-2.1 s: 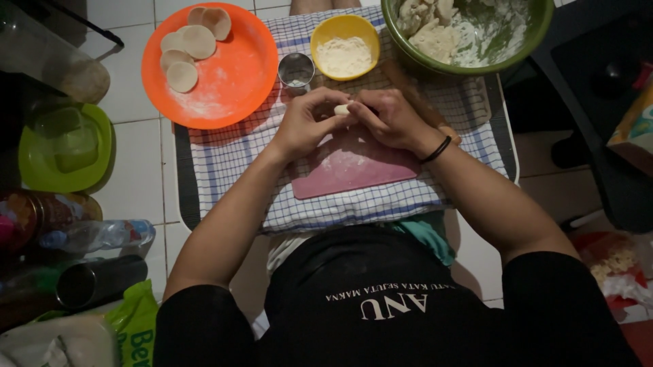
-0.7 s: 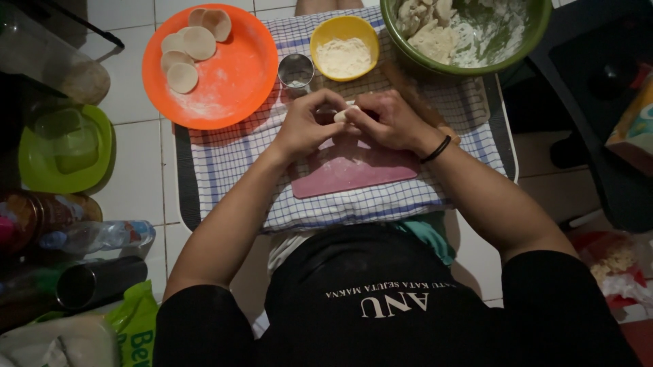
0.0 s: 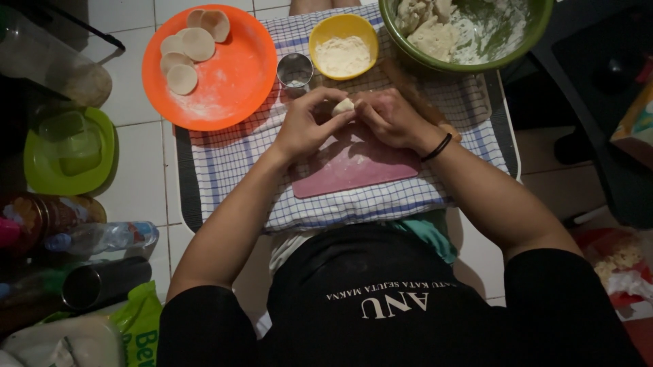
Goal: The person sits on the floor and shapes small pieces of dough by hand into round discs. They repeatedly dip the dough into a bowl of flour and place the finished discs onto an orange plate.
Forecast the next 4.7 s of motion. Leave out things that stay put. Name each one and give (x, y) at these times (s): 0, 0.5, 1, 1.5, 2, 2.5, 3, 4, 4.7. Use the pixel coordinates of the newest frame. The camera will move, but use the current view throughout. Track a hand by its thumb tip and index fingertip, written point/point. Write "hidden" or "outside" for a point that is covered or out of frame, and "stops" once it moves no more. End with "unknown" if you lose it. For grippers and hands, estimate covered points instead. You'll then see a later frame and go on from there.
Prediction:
left hand: (353, 116)/(350, 96) (352, 115)/(351, 102) (351, 125)/(351, 105) (347, 103)/(347, 99) (342, 101)/(347, 89) (352, 117)/(350, 100) (354, 118)/(350, 92) (346, 112)/(348, 101) (344, 107)/(349, 112)
right hand: (352, 95)/(364, 122) (359, 88)/(353, 114) (350, 81)/(344, 120) (350, 98)/(353, 92) (343, 98)/(350, 122) (347, 98)/(354, 122) (354, 92)/(353, 120) (345, 103)/(359, 118) (349, 92)/(369, 124)

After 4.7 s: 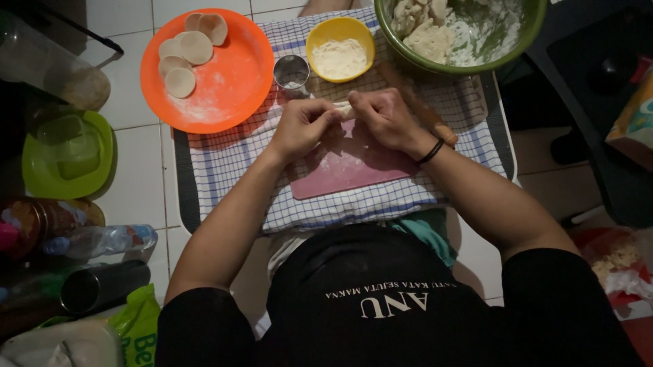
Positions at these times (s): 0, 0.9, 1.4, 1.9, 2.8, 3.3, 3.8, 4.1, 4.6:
small piece of dough: (343, 108) (341, 100) (345, 97) (349, 96) (348, 99) (346, 99) (338, 102) stops
left hand: (342, 109)/(348, 114) (335, 97)/(341, 90) (338, 99)/(337, 87) (329, 89)/(334, 81) (332, 89)/(335, 82) (336, 94)/(334, 88) (332, 88)/(332, 87) stops
right hand: (348, 93)/(368, 126) (344, 93)/(358, 119) (347, 98)/(351, 110) (341, 96)/(342, 103) (334, 107)/(341, 98) (335, 106)/(332, 87) (337, 101)/(335, 90) stops

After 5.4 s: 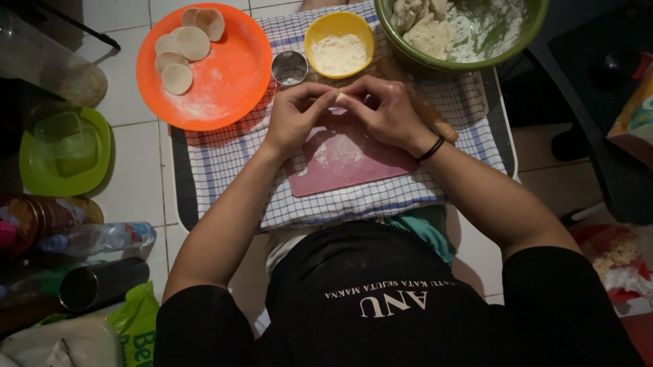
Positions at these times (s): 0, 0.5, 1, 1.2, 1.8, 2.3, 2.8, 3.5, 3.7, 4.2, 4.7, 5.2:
left hand: (332, 84)/(333, 81) (327, 82)/(328, 74) (336, 93)/(332, 83) (333, 89)/(330, 80) (327, 88)/(325, 75) (333, 85)/(333, 77) (329, 83)/(327, 77) (332, 85)/(334, 80) (334, 88)/(336, 82) (332, 91)/(336, 81) (335, 93)/(335, 84) (327, 90)/(321, 75)
right hand: (336, 99)/(338, 90) (336, 95)/(334, 84) (339, 97)/(332, 82) (339, 93)/(330, 84) (343, 89)/(330, 82) (338, 96)/(335, 90) (342, 99)/(339, 84) (341, 96)/(341, 75) (342, 94)/(340, 78) (341, 91)/(339, 81) (337, 102)/(336, 86) (338, 101)/(333, 80)

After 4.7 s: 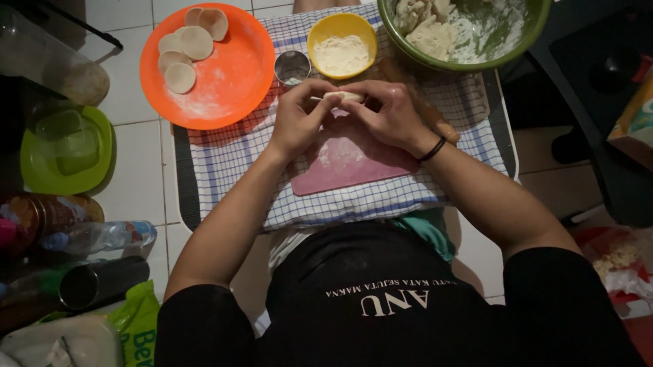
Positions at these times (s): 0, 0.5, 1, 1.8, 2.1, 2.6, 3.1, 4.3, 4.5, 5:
small piece of dough: (345, 97) (338, 93) (338, 95) (331, 100) (329, 97) (334, 104) (336, 106) (339, 100) (340, 103) (340, 109)
left hand: (338, 94)/(338, 86) (330, 91)/(324, 76) (333, 82)/(337, 83) (334, 91)/(336, 75) (328, 87)/(323, 82) (333, 83)/(333, 78) (330, 87)/(337, 82) (340, 102)/(339, 83) (339, 105)/(342, 90) (350, 117)/(349, 95)
right hand: (340, 103)/(339, 87) (341, 102)/(336, 82) (338, 110)/(334, 84) (335, 115)/(335, 97) (338, 111)/(339, 103) (340, 111)/(337, 108) (339, 107)/(339, 103) (340, 104)/(342, 94) (343, 103)/(343, 103) (347, 100)/(360, 118)

